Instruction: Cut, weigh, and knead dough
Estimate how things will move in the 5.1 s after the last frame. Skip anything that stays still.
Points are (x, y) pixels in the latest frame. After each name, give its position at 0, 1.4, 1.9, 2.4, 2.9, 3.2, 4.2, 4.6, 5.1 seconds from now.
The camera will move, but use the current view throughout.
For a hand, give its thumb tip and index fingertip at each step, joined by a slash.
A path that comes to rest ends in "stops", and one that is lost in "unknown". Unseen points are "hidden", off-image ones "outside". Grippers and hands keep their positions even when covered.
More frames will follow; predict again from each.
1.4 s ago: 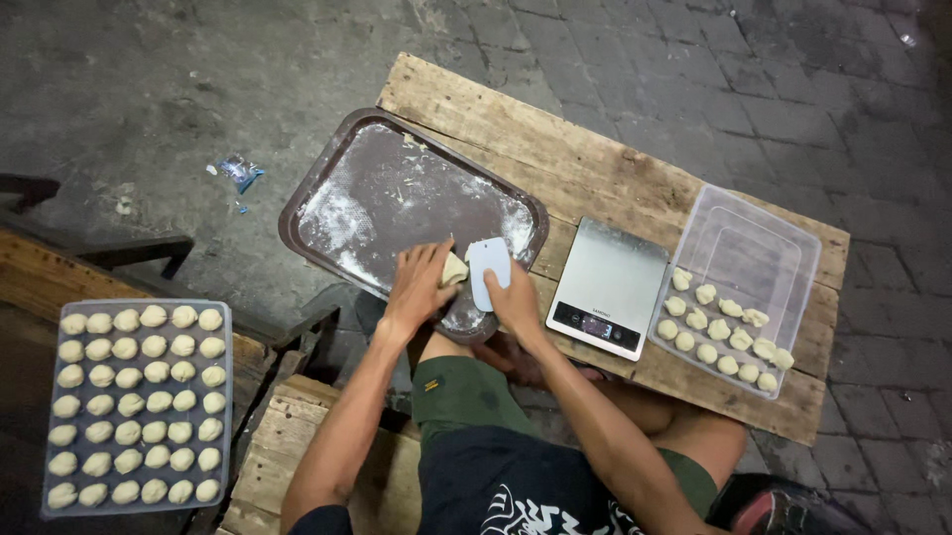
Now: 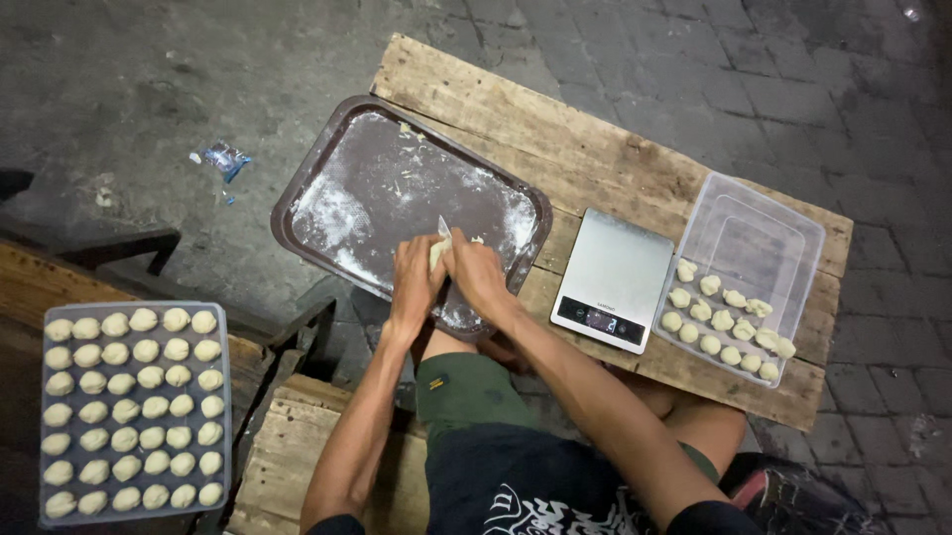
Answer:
pale blue plastic dough scraper: (445, 230) (687, 291) (721, 330) (710, 335) (632, 366) (626, 361) (619, 368) (613, 365) (635, 369)
large lump of dough: (437, 257) (409, 262) stops
small dough portion: hidden (556, 236) (622, 250) (629, 255) (604, 250) (606, 252) (602, 251) (603, 251) (628, 255)
left hand: (448, 270)/(445, 254) (564, 258)/(566, 242) (642, 273)/(645, 262) (643, 272)/(648, 261) (621, 265)/(622, 253) (625, 267)/(624, 255) (620, 266)/(619, 254) (620, 266)/(621, 253) (642, 271)/(644, 262)
right hand: (444, 269)/(450, 259) (692, 294)/(689, 291) (727, 333)/(725, 328) (707, 337)/(705, 333) (632, 390)/(633, 352) (631, 383)/(627, 365) (625, 390)/(623, 379) (620, 390)/(617, 376) (639, 388)/(633, 376)

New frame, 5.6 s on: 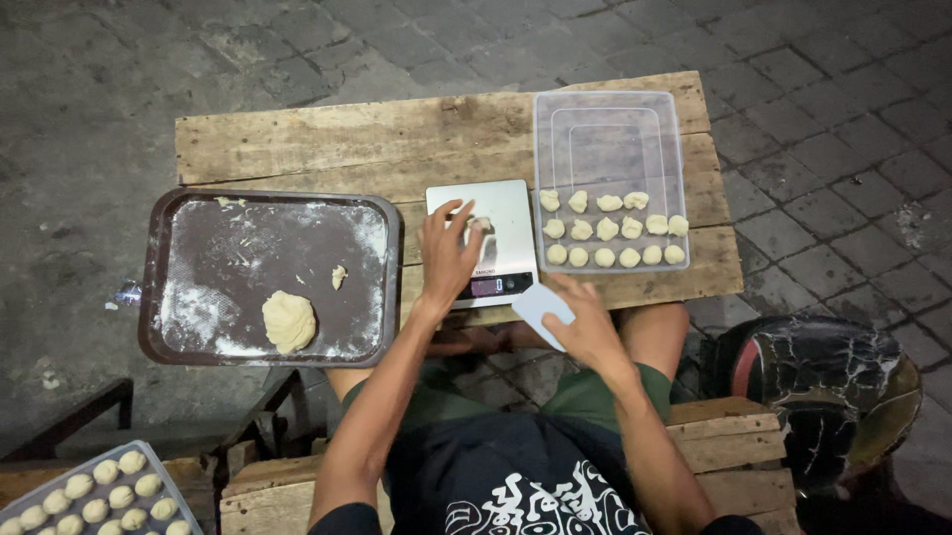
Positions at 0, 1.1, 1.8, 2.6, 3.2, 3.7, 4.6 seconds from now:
pale blue plastic dough scraper: (543, 314) (571, 293) (353, 279) (399, 266) (354, 279) (372, 265) (585, 304)
thin dough scrap: (339, 276) (340, 276) hidden hidden hidden (355, 301) (355, 301)
left hand: (478, 234)/(475, 216) (350, 297)/(333, 275) (357, 296)/(352, 292) (348, 303)/(339, 299) (356, 290)/(355, 289) (338, 297)/(334, 296) (463, 248)/(464, 241)
right hand: (548, 326)/(548, 310) (574, 300)/(577, 283) (358, 300)/(367, 285) (394, 270)/(407, 254) (357, 297)/(366, 287) (368, 269)/(379, 251) (590, 305)/(586, 311)

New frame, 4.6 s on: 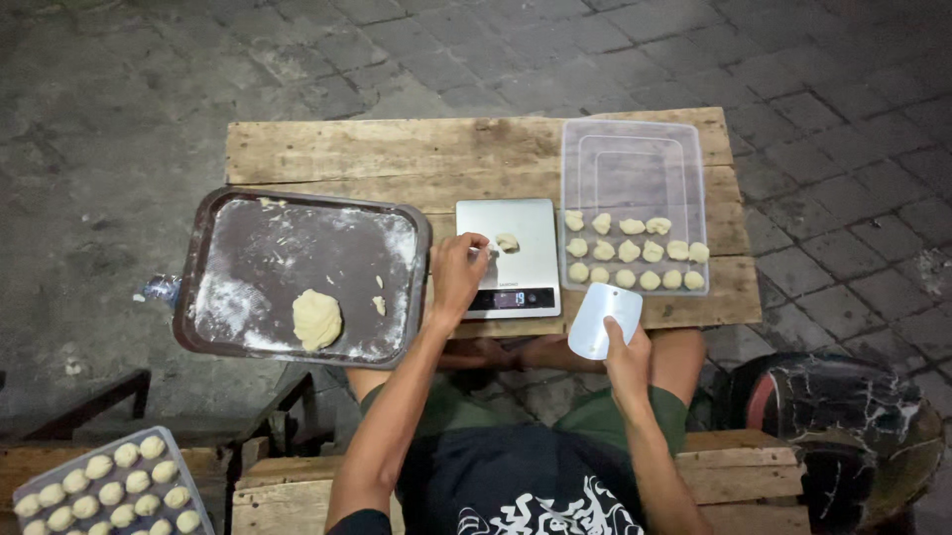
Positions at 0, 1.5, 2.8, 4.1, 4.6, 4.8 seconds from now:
pale blue plastic dough scraper: (605, 321) (622, 322) (665, 325) (670, 320) (448, 303) (411, 297)
large lump of dough: (315, 320) (315, 320) (315, 320) (315, 320) (321, 305) (332, 302)
small dough portion: (507, 242) (507, 242) (602, 232) (687, 226) stops
left hand: (488, 260)/(490, 252) (506, 282)/(512, 274) (606, 236)/(619, 219) (568, 270)/(569, 245) (350, 319)/(287, 306) (343, 325)/(314, 301)
right hand: (610, 322)/(606, 328) (629, 324)/(623, 328) (669, 327)/(661, 330) (674, 324)/(668, 323) (447, 309)/(455, 305) (408, 306)/(417, 302)

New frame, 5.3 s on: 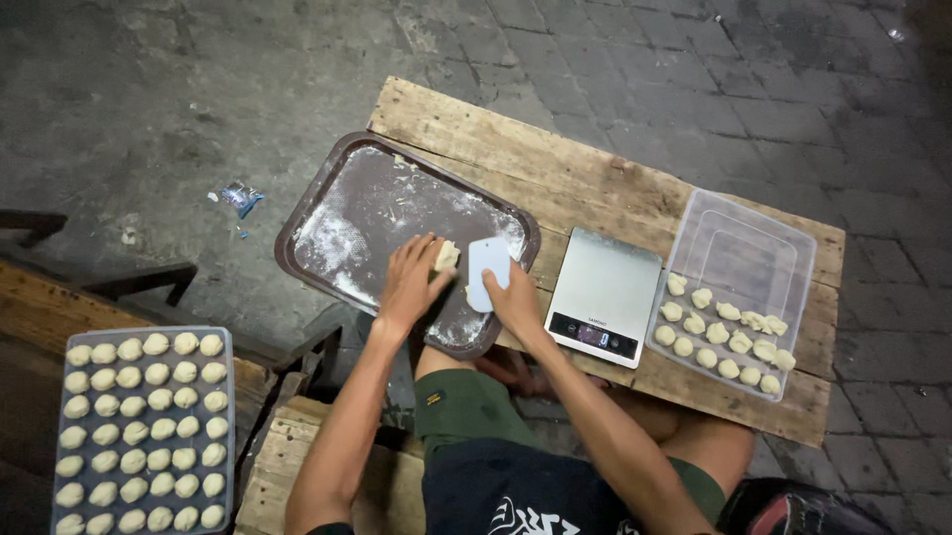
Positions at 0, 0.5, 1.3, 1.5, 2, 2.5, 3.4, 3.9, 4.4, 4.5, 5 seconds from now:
pale blue plastic dough scraper: (488, 272) (452, 248) (441, 220) (469, 234) (558, 282) (658, 345) (723, 393) stops
large lump of dough: (443, 259) (444, 267) (436, 273) (427, 274) (406, 271) stops
small dough portion: hidden hidden (444, 275) (448, 241) (458, 245) (506, 234) (629, 275) (638, 282) stops
left hand: (454, 283)/(445, 249) (453, 271)/(447, 248) (440, 287)/(438, 269) (428, 282)/(422, 257) (465, 268)/(463, 239) (505, 251)/(505, 227) (627, 291)/(623, 266) (628, 281)/(630, 272) (588, 275)/(588, 259) (583, 275)/(585, 260) (591, 277)/(594, 263)
right hand: (484, 280)/(494, 271) (455, 271)/(462, 267) (440, 253)/(449, 249) (465, 237)/(476, 231) (558, 283)/(559, 290) (655, 344)/(656, 339) (717, 394)/(708, 398) (719, 394)/(710, 398) stops

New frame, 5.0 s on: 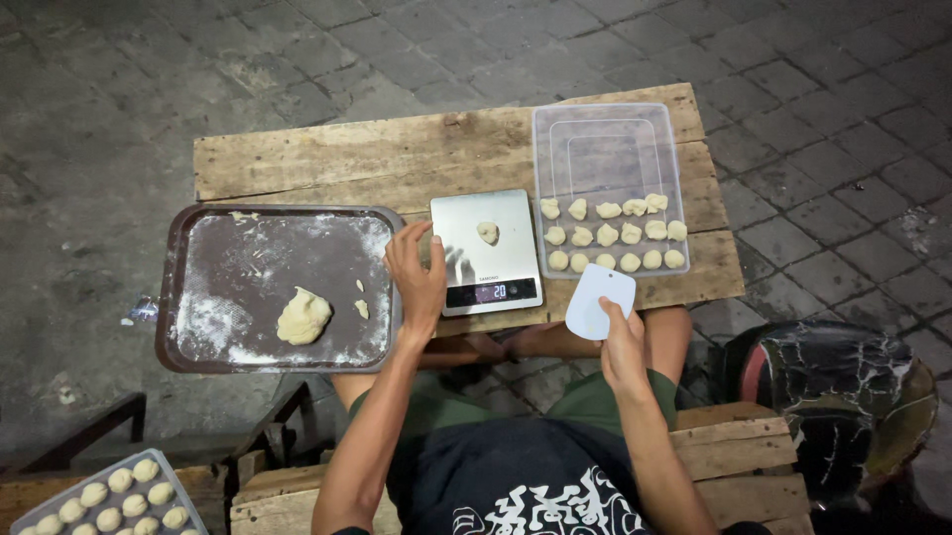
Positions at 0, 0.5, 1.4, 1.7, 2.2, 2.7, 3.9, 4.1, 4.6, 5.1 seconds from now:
pale blue plastic dough scraper: (599, 302) (583, 306) (395, 317) (384, 302) (379, 311) stops
small dough portion: (486, 232) (486, 232) (396, 235) (346, 259) (416, 283) (513, 316) hidden hidden hidden (513, 348)
left hand: (438, 249)/(434, 236) (482, 250)/(481, 227) (382, 246)/(388, 227) (341, 274)/(348, 258) (434, 282)/(504, 275) (498, 278)/(504, 248) (467, 266)/(497, 230) (469, 284)/(510, 239) (464, 278)/(485, 219) (477, 292)/(522, 254)
right hand: (605, 300)/(600, 303) (584, 307)/(580, 311) (388, 321)/(408, 296) (407, 314)/(411, 294) (492, 260)/(479, 272) (518, 273)/(511, 253) (496, 350)/(462, 258) (526, 333)/(506, 238) (513, 376)/(484, 260) (540, 391)/(521, 265)

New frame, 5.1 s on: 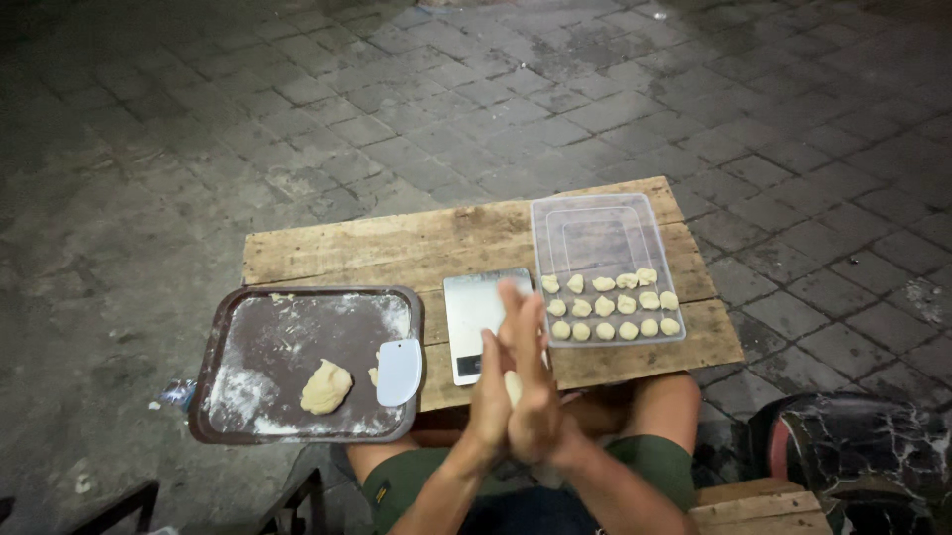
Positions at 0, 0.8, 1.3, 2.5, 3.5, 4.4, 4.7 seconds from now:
small dough portion: (512, 386) hidden hidden hidden hidden (610, 312) (641, 304)
left hand: (482, 343)/(520, 316) (471, 354)/(509, 302) (446, 326)/(480, 279) (466, 319)/(501, 290) (480, 333)/(512, 315) (601, 307)/(616, 312) (662, 263)/(664, 294)
right hand: (531, 410)/(512, 312) (521, 390)/(501, 292) (512, 419)/(484, 320) (488, 396)/(461, 312) (530, 375)/(511, 280) (619, 324)/(617, 301) (629, 333)/(635, 306)

